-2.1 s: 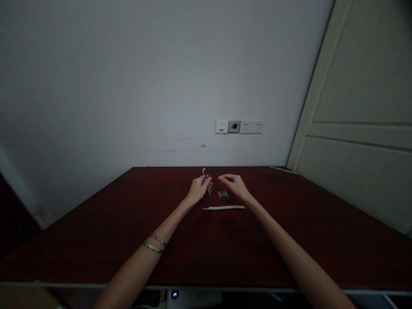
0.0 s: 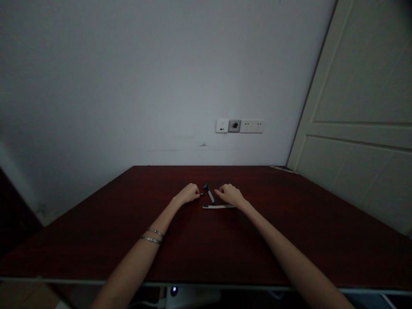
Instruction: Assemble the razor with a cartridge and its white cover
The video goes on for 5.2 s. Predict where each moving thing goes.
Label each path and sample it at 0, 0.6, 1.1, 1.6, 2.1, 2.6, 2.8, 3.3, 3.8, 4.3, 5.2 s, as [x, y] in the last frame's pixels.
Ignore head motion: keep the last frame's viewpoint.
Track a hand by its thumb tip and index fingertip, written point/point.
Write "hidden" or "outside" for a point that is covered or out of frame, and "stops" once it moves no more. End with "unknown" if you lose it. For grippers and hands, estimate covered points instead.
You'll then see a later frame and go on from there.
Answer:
black and silver razor: [210, 194] [210, 194] [210, 194] [210, 194] [210, 194] [210, 194] [210, 194] [210, 194] [210, 192] [245, 177] [280, 188]
small razor cartridge: [201, 195] [213, 185] [217, 195] [222, 192] [222, 193] [222, 193] [222, 193] [223, 192] hidden hidden hidden
left hand: [198, 195]/[200, 198] [208, 189]/[210, 191] [212, 196]/[214, 199] [214, 196]/[214, 191] [215, 198]/[214, 189] [219, 197]/[218, 187] [220, 198]/[219, 187] [215, 181]/[214, 174] [197, 168]/[200, 165] [215, 188]/[215, 182] [219, 198]/[220, 187]
right hand: [215, 190]/[221, 196] [220, 183]/[218, 183] [219, 191]/[218, 193] [224, 190]/[224, 192] [223, 191]/[223, 193] [223, 192]/[223, 193] [223, 192]/[223, 193] [223, 187]/[222, 187] [210, 196]/[210, 195] [246, 184]/[248, 184] [282, 193]/[283, 192]

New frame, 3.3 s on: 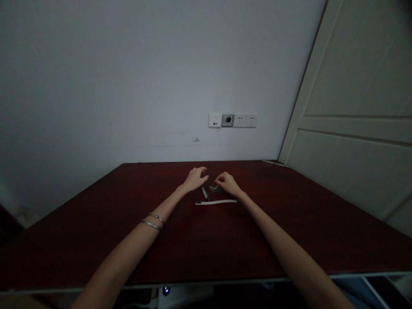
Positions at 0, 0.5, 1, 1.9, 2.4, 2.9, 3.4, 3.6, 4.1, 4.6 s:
black and silver razor: [204, 192] [201, 188] [237, 172] [271, 182] stops
clear cartridge case with green insert: [216, 189] [216, 189] [216, 189] [214, 188] [215, 187] [229, 188] [257, 176] [283, 177] [288, 185] [287, 183]
white toothbrush with dark bristles: [216, 202] [216, 202] [216, 202] [216, 202] [216, 202] [216, 202] [216, 202] [216, 201] [216, 200] [225, 194]
left hand: [207, 177]/[207, 170] [189, 164]/[192, 161] [208, 184]/[208, 178] [212, 194]/[213, 183] [214, 192]/[215, 180] [227, 195]/[229, 182] [226, 196]/[225, 193] [222, 203]/[222, 202] [219, 201]/[221, 203] [229, 197]/[228, 198]
right hand: [216, 182]/[215, 183] [203, 192]/[203, 191] [239, 179]/[240, 178] [274, 187]/[275, 186] [248, 186]/[244, 178] [234, 200]/[230, 185] [262, 184]/[255, 174] [287, 182]/[279, 176] [294, 190]/[286, 185] [281, 179]/[278, 174]

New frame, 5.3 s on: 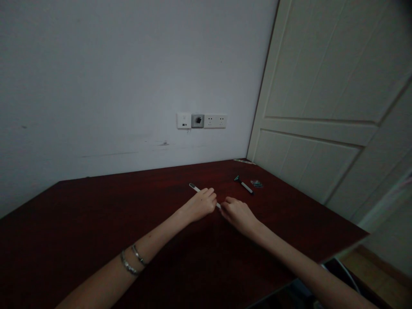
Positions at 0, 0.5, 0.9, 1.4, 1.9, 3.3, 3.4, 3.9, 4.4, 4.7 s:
white toothbrush with dark bristles: [207, 197] [250, 185] [253, 186] stops
left hand: [215, 203]/[213, 205] [207, 201]/[205, 199] [200, 201]/[198, 199] [188, 199]/[186, 198] [158, 201]/[158, 194] [146, 203]/[145, 198] stops
right hand: [222, 209]/[224, 213] [254, 191]/[255, 194] [258, 191]/[260, 195] [256, 189]/[259, 191] [215, 185]/[215, 185] [207, 193]/[208, 187] [207, 193]/[207, 188] [207, 193]/[207, 188] [213, 187]/[213, 182] [242, 181]/[243, 180]

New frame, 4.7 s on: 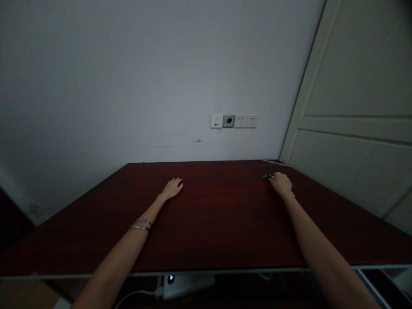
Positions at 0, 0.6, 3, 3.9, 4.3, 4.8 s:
black and silver razor: [270, 179] [270, 179] [200, 192] stops
white toothbrush with dark bristles: [283, 185] [283, 185] [281, 184] [281, 184] [281, 185] [239, 186]
right hand: [270, 178]/[272, 178] [269, 180]/[273, 180] [281, 186]/[284, 187] [282, 185]/[285, 185] [281, 185]/[283, 186] [240, 188]/[240, 189]

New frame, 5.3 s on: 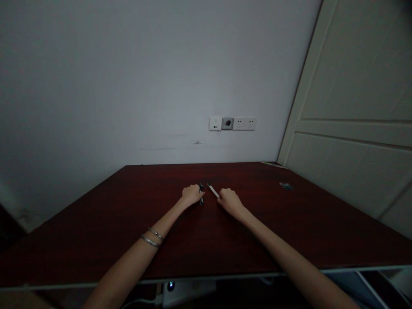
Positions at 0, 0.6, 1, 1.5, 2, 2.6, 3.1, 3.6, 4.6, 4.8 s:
clear cartridge case with green insert: [286, 186] [286, 186] [286, 186] [286, 185] [286, 183] [277, 180] [235, 181] [224, 187] [221, 191] [220, 192]
left hand: [205, 193]/[199, 193] [205, 192]/[199, 193] [205, 192]/[199, 194] [195, 184]/[193, 188] [194, 181]/[195, 184] [199, 181]/[200, 183] [217, 181]/[217, 185] [221, 182]/[219, 188] [205, 180]/[204, 185] [199, 180]/[199, 185]
right hand: [221, 198]/[221, 198] [215, 200]/[216, 200] [211, 201]/[215, 201] [270, 184]/[272, 178] [281, 187]/[286, 179] [271, 184]/[274, 174] [233, 190]/[232, 171] [224, 199]/[221, 177] [226, 195]/[224, 188] [225, 196]/[222, 189]

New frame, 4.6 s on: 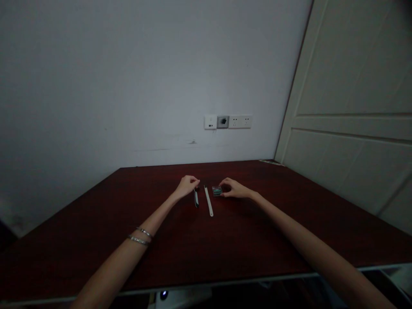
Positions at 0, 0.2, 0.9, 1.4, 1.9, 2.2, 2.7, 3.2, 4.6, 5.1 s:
black and silver razor: [196, 197] [196, 197] [196, 197] [196, 197] [196, 197] [196, 197] [196, 197] [196, 197] [197, 194] [201, 181]
left hand: [200, 181]/[199, 185] [194, 181]/[195, 186] [185, 183]/[186, 186] [181, 189]/[178, 183] unknown
right hand: [222, 196]/[220, 188] [221, 196]/[218, 189] [220, 190]/[218, 184] [234, 183]/[233, 179] [234, 185]/[233, 182] [234, 185]/[233, 182] [234, 186]/[233, 182] [234, 186]/[233, 182] [234, 186]/[233, 182] [210, 174]/[207, 177]

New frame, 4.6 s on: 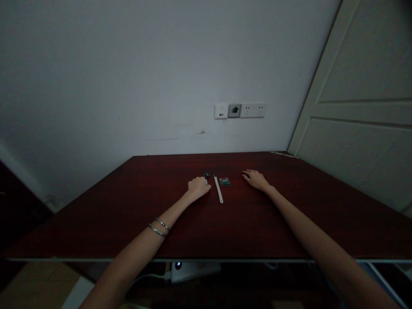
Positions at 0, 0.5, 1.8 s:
black and silver razor: [207, 182] [211, 170] [213, 180]
left hand: [209, 186]/[204, 186] [213, 174]/[209, 178] [201, 163]/[207, 165]
right hand: [243, 176]/[242, 172] [220, 163]/[216, 166] [209, 171]/[209, 173]

